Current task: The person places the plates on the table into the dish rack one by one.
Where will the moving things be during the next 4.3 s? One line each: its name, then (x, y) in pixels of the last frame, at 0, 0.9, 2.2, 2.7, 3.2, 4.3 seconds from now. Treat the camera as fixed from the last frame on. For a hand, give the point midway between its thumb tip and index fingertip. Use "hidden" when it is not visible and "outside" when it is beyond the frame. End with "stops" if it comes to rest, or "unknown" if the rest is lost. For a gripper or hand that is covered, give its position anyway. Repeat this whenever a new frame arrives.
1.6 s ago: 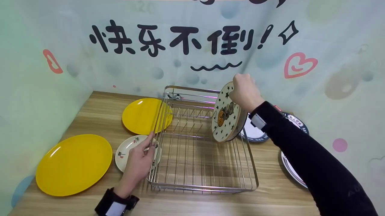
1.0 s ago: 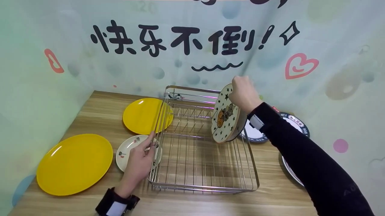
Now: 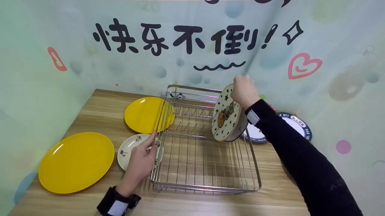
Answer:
right hand: (237, 88) (237, 86) (240, 86) (262, 106) (252, 143) (249, 144)

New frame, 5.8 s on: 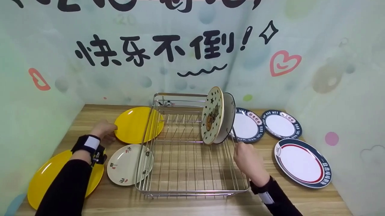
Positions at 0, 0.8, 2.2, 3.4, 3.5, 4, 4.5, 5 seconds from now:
smaller yellow plate: (138, 125) (131, 122) (116, 96) (152, 102) (155, 103) (173, 112) (183, 118) (186, 121)
left hand: (113, 126) (110, 127) (93, 107) (124, 110) (127, 110) (143, 115) (152, 118) (155, 120)
right hand: (237, 145) (238, 145) (237, 144) (235, 126) (232, 124) (219, 116) (213, 114) (213, 111)

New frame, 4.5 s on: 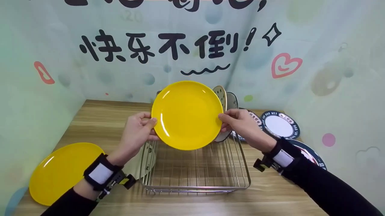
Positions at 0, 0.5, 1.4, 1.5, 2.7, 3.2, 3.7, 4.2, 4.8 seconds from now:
smaller yellow plate: (187, 115) (190, 118) (191, 123) (191, 124) (190, 123) (195, 117) (198, 114) (203, 108) (209, 107)
left hand: (157, 114) (160, 117) (161, 119) (161, 120) (160, 119) (148, 121) (147, 126) stops
right hand: (217, 112) (217, 109) (216, 114) (216, 115) (216, 114) (220, 109) (223, 107) (226, 99) (231, 95)

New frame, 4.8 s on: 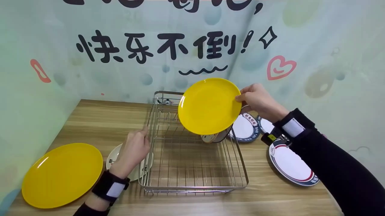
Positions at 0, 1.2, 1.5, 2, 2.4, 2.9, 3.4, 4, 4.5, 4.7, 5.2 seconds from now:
smaller yellow plate: (210, 106) (216, 102) (212, 107) (214, 104) (212, 108) (209, 110) (206, 115) stops
right hand: (231, 94) (227, 80) (217, 80) (215, 78) (212, 82) (211, 85) (207, 90) (209, 92) (206, 95) (206, 93) (218, 80)

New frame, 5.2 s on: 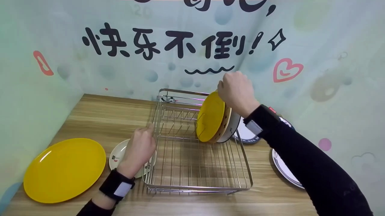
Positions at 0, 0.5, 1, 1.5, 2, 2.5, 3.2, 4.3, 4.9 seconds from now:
right hand: (225, 82) (246, 91) (268, 110) (266, 132) (260, 137) (256, 134) (258, 131) (256, 134) (255, 134)

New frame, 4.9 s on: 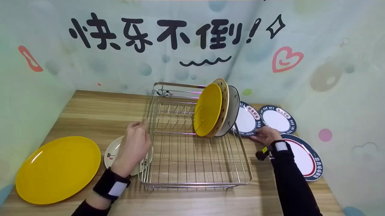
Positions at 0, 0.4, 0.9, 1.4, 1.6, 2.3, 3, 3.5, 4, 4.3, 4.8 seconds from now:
white plate with lettered blue rim: (244, 119) (245, 119) (245, 119) (247, 116) (250, 116) (266, 111) (271, 98) (275, 87) (263, 77) (254, 73) (236, 70)
right hand: (255, 126) (254, 126) (254, 127) (260, 121) (264, 118) (286, 113) (289, 103) (297, 93) (285, 81) (279, 76) (260, 66)

